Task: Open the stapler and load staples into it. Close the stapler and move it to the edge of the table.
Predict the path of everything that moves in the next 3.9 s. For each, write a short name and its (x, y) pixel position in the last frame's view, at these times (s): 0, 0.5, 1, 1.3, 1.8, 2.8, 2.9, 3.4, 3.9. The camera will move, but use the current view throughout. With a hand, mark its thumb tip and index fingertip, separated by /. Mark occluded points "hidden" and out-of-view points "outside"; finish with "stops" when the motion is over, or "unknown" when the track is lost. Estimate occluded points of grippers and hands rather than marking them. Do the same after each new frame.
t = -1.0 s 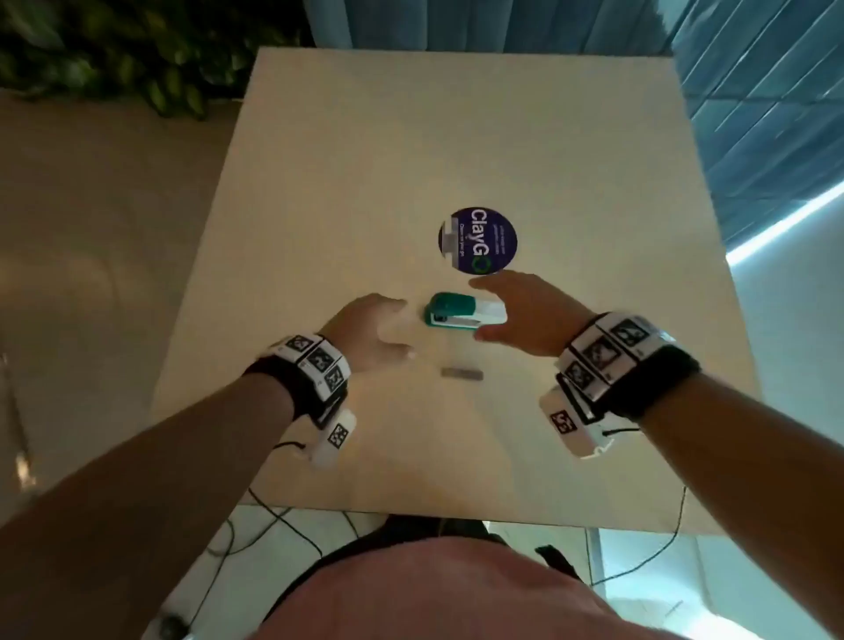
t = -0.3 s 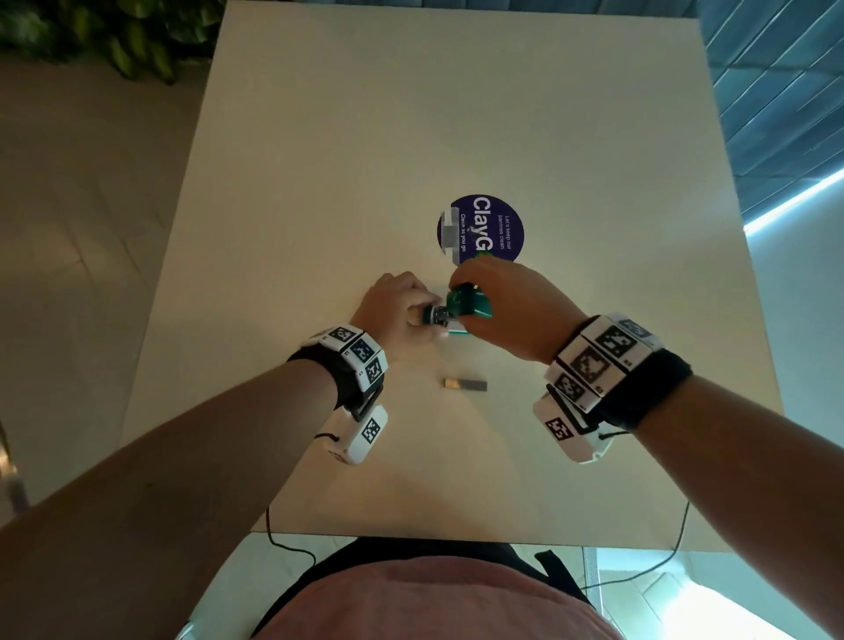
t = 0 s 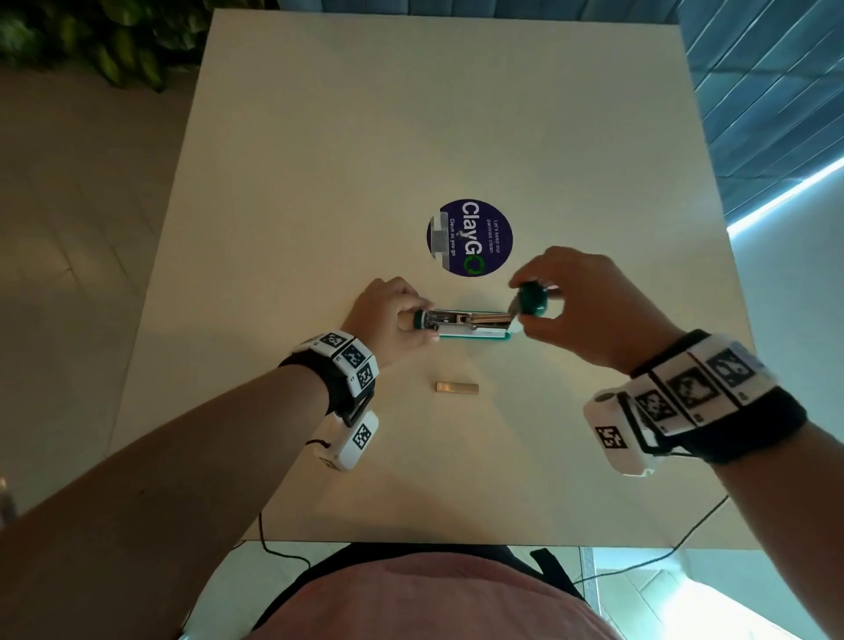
green and white stapler: (480, 321) (499, 325) (498, 326) (498, 326) (499, 326) (501, 324) (501, 324) (502, 323) (449, 319)
strip of metal staples: (456, 388) (456, 388) (456, 388) (459, 388) (454, 350) (452, 320) (453, 320) (453, 320) hidden
left hand: (439, 338)/(433, 307) (440, 339)/(434, 307) (440, 348)/(423, 318) (458, 402)/(459, 378) (450, 358)/(453, 353) (444, 333)/(445, 312) (439, 336)/(433, 304) (432, 339)/(430, 307) (431, 339)/(426, 307)
right hand: (524, 322)/(510, 287) (582, 338)/(569, 324) (558, 339)/(555, 330) (559, 338)/(557, 331) (559, 337)/(556, 329) (561, 338)/(551, 325) (561, 338)/(552, 324) (579, 336)/(574, 313) (458, 326)/(443, 294)

